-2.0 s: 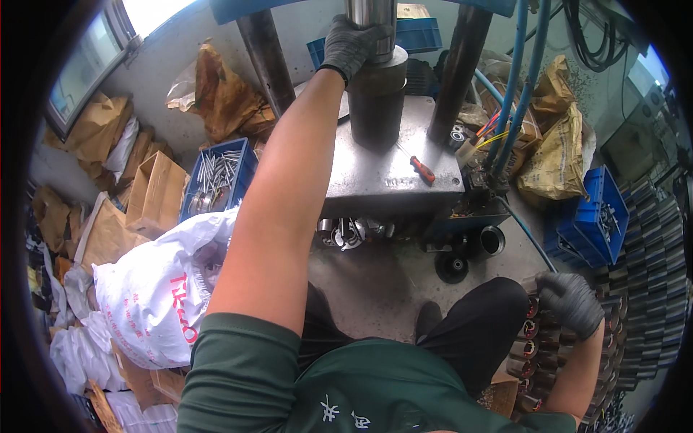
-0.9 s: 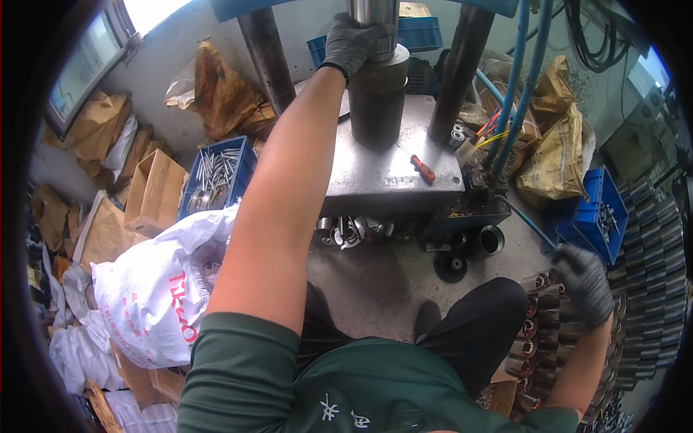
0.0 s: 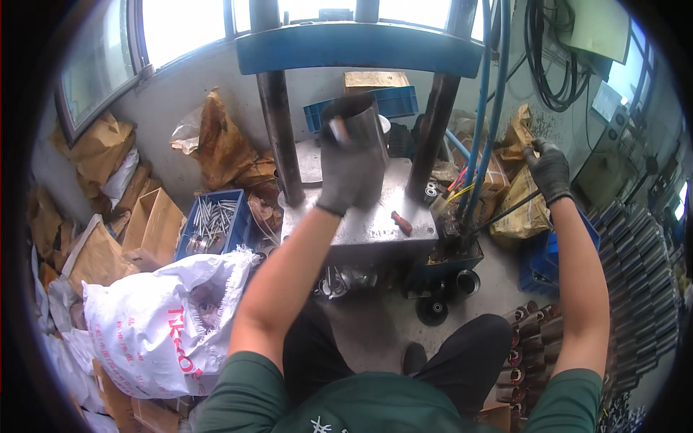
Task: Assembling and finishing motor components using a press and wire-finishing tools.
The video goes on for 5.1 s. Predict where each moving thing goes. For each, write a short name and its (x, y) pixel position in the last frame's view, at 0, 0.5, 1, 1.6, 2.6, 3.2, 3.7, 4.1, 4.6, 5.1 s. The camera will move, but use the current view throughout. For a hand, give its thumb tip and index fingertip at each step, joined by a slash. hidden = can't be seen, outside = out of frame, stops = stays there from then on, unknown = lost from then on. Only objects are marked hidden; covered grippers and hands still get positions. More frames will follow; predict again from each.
shiny steel motor housing: (353, 132) (312, 210) (275, 201) (242, 194) (395, 226) (513, 351) (532, 396) stops
dark cylindrical press die: hidden hidden (357, 212) (373, 113) (366, 108) stops
press lever with ball knob: (509, 210) (498, 254) (513, 260) stops
left hand: (364, 136)/(355, 112) (343, 203)/(350, 197) (331, 194)/(332, 189) (274, 184)/(284, 176) (389, 245)/(380, 199) (366, 285)/(381, 268) (341, 290)/(353, 276) (344, 287)/(354, 280) (343, 287)/(352, 278) (371, 309)/(371, 300)
right hand: (527, 147)/(534, 143) (482, 290)/(482, 273) (335, 230)/(351, 192) (357, 138)/(384, 111) (406, 230)/(390, 209) (510, 349)/(502, 351) (515, 392)/(514, 392) outside outside outside

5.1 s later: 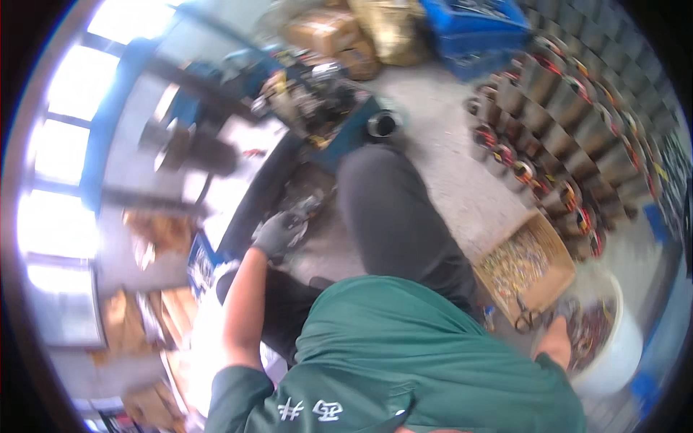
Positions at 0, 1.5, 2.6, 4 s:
wound stator with colored wires: hidden (338, 111) (339, 154) hidden
wound stator with colored wires: hidden hidden (579, 267) (521, 237)
left hand: (281, 234)/(279, 225) (284, 201)/(239, 150) (312, 158)/(328, 131) (508, 221)/(511, 201)
right hand: (540, 286)/(546, 282) (375, 146)/(347, 108) (584, 257)/(604, 246) (528, 233)/(526, 225)

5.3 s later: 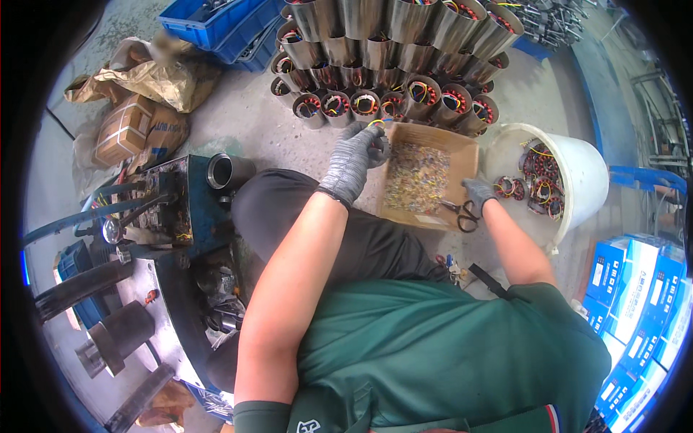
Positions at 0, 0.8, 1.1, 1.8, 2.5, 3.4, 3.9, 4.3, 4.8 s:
black-handled scissors: (459, 213) (436, 200) (443, 185) (419, 184) (426, 191) (426, 196) (431, 198) (494, 186) (500, 168)
wound stator with colored wires: (375, 148) (371, 158) (370, 163) (381, 163) (384, 176) (383, 186) (391, 186) (310, 134) (229, 277)
wound stator with colored wires: hidden hidden hidden hidden (506, 186) (506, 186) (506, 186) (499, 182) (493, 178)
left hand: (371, 131)/(373, 132) (375, 137)/(384, 141) (371, 136)/(382, 141) (378, 140)/(389, 146) (388, 154)/(393, 160) (395, 180)/(395, 175) (394, 169)/(395, 171) (315, 159)/(296, 137) (226, 266)/(228, 265)
right hand: (456, 183)/(462, 177) (448, 206)/(445, 201) (448, 202)/(443, 190) (428, 174)/(395, 180) (423, 199)/(407, 195) (421, 211)/(414, 204) (421, 207)/(419, 203) (499, 188)/(500, 182) (491, 170)/(491, 172)

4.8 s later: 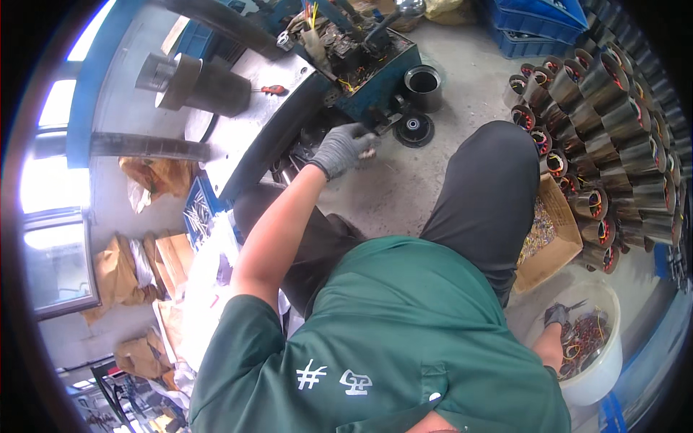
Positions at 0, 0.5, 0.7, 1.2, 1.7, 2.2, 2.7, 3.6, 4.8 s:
black-handled scissors: (565, 310) (553, 309) (560, 295) (559, 245) (557, 256) (548, 289) (563, 324) (563, 329) (589, 245)
wound stator with colored wires: (364, 148) (344, 162) (349, 166) (349, 166) (349, 166) (349, 166) (349, 166) hidden hidden
wound stator with colored wires: (562, 309) (557, 305) (575, 281) (563, 213) (557, 185) (562, 185) (431, 91) (361, 164) (403, 158)
left hand: (371, 139)/(369, 141) (344, 166)/(333, 164) (380, 129)/(380, 124) (570, 206)/(561, 198) (548, 184)/(549, 166) (544, 182)/(547, 152) (388, 88)/(390, 70) (362, 152)/(362, 155) (561, 191)/(564, 170)
right hand: (558, 303)/(556, 304) (557, 299)/(555, 300) (566, 289)/(575, 290) (554, 242)/(571, 223) (549, 253)/(555, 243) (556, 280)/(555, 279) (566, 325)/(569, 330) (563, 324)/(566, 325) (584, 237)/(582, 230)

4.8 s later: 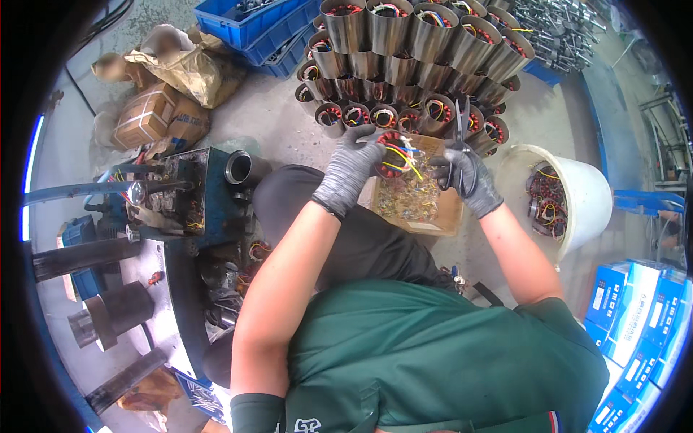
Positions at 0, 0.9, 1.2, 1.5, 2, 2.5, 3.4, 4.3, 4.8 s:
black-handled scissors: (459, 149) (415, 177) (414, 177) (415, 181) (418, 190) (415, 191) (411, 171) (413, 176) (415, 181)
wound stator with colored wires: (391, 154) (377, 140) (378, 140) (380, 142) (380, 140) (384, 142) (387, 141) (388, 147) (391, 148)
left hand: (384, 147)/(376, 127) (378, 146)/(362, 121) (383, 150)/(366, 120) (385, 151)/(368, 120) (385, 151)/(371, 118) (388, 152)/(373, 120) (392, 154)/(376, 120) (394, 159)/(379, 123) (396, 167)/(387, 130)
right hand: (447, 150)/(443, 145) (408, 179)/(398, 183) (408, 175)/(395, 187) (410, 177)/(398, 182) (416, 184)/(402, 194) (413, 188)/(406, 197) (397, 173)/(393, 168) (412, 169)/(390, 172) (408, 184)/(401, 182)

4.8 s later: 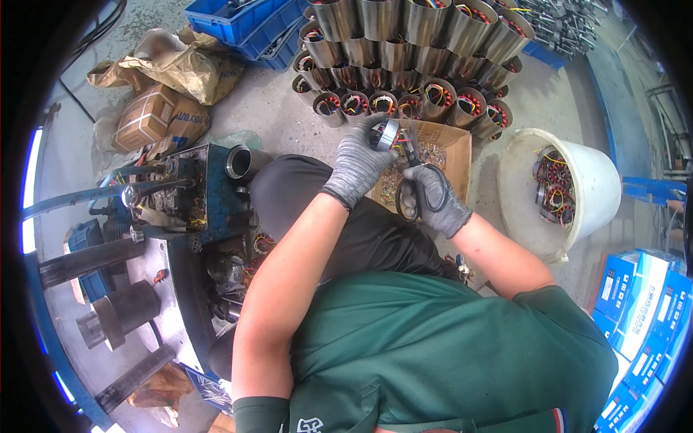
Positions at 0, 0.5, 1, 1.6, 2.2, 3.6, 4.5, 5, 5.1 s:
black-handled scissors: (415, 169) (427, 178) (476, 164) (519, 204) (541, 192) (437, 163) (445, 155) (440, 170) (440, 170)
wound stator with colored wires: (389, 135) (386, 136) (218, 189) (267, 271) hidden hidden hidden hidden hidden
wound stator with colored wires: hidden hidden hidden hidden hidden (421, 127) (386, 143) (394, 150) (396, 153)
left hand: (394, 155)/(384, 117) (390, 154)/(383, 115) (222, 205)/(202, 189) (282, 270)/(278, 273) (270, 271)/(264, 267) (389, 114)/(392, 118) (398, 150)/(375, 117) (402, 154)/(383, 128) (404, 157)/(385, 130)
right hand: (408, 171)/(400, 170) (421, 178)/(422, 181) (472, 162)/(471, 163) (514, 203)/(512, 200) (547, 189)/(565, 192) (428, 164)/(428, 144) (426, 168)/(434, 139) (422, 183)/(425, 147) (424, 185)/(428, 148)

